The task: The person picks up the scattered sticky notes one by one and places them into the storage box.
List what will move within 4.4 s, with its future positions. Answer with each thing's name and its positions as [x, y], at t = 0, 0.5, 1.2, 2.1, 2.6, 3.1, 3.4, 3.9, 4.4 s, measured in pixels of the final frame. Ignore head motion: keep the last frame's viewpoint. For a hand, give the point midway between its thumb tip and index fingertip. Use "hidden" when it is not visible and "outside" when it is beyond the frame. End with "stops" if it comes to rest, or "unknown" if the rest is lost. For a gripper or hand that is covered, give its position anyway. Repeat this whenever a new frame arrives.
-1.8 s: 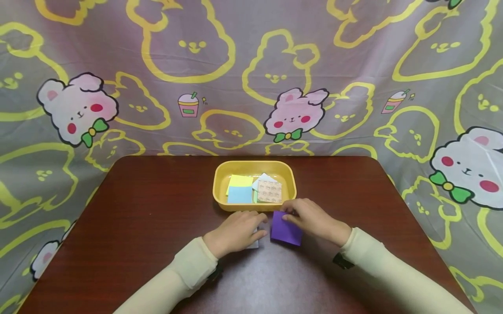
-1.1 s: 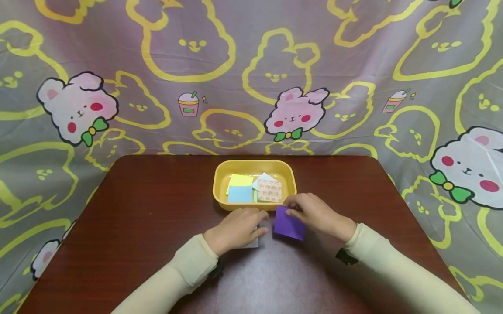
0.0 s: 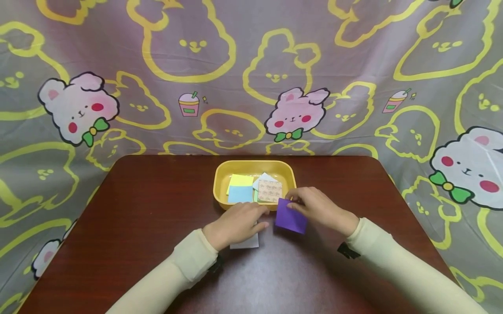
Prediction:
purple sticky note: [291, 215] [291, 213] [290, 207] [286, 202] [286, 198] [285, 194] [284, 191] [282, 187] [279, 187]
left hand: [268, 220] [268, 217] [263, 205] [261, 196] [260, 194] [261, 191] [260, 188] stops
right hand: [286, 205] [287, 202] [285, 196] [282, 190] [282, 187] [282, 182] [280, 180] [279, 175] [277, 176]

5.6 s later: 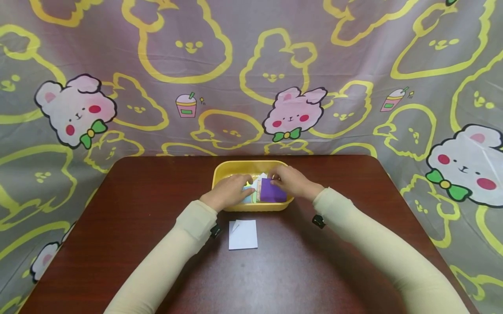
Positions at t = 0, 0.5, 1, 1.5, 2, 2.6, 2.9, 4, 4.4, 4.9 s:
left hand: [253, 187] [252, 187] [251, 187] [251, 187] [250, 188] [251, 188] [251, 188] [252, 192] [252, 195] [252, 198]
right hand: [269, 182] [270, 182] [267, 182] [266, 182] [266, 181] [265, 182] [265, 184] [264, 192] [265, 195] [263, 200]

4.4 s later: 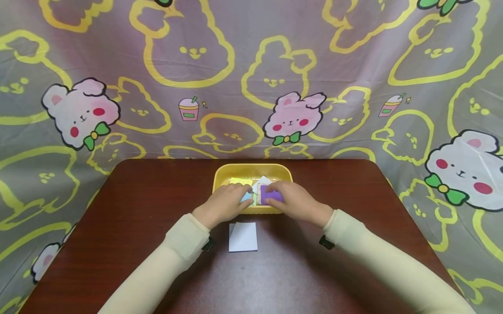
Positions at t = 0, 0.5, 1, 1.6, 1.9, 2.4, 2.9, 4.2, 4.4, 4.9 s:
left hand: [252, 197] [252, 200] [252, 205] [254, 218] [255, 225] [250, 235] [250, 237] [243, 239] [244, 236] [242, 231]
right hand: [265, 197] [263, 202] [262, 207] [264, 220] [263, 224] [260, 231] stops

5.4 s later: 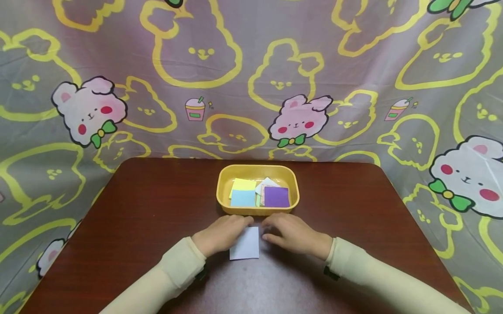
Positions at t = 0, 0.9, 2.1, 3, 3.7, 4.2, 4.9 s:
white sticky note: [244, 243] [243, 235] [237, 224] [235, 221] [235, 216] [235, 214] [235, 210]
left hand: [246, 230] [245, 222] [238, 211] [236, 208] [236, 202] [235, 201] [235, 197]
right hand: [262, 233] [263, 229] [261, 221] [259, 216] [258, 211] [258, 209] [260, 205]

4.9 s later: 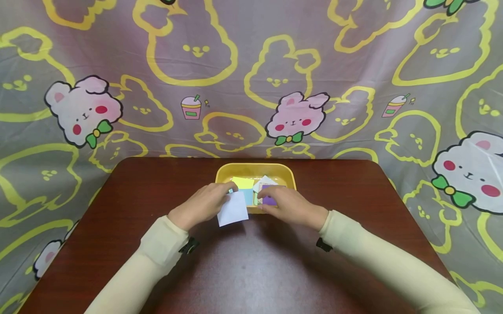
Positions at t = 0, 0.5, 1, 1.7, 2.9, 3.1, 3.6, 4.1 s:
white sticky note: [232, 208] [231, 205] [231, 199] [232, 195] [235, 187] [235, 187] stops
left hand: [233, 196] [231, 193] [231, 186] [232, 181] [234, 174] [235, 173] [235, 172] [239, 173]
right hand: [257, 203] [258, 201] [259, 197] [261, 193] [261, 191] stops

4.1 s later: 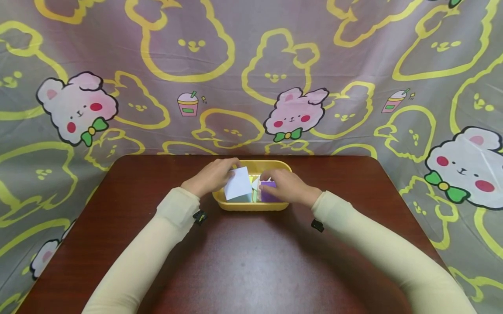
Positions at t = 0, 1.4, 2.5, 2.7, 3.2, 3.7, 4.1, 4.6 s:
left hand: [237, 170] [241, 176] [242, 179] stops

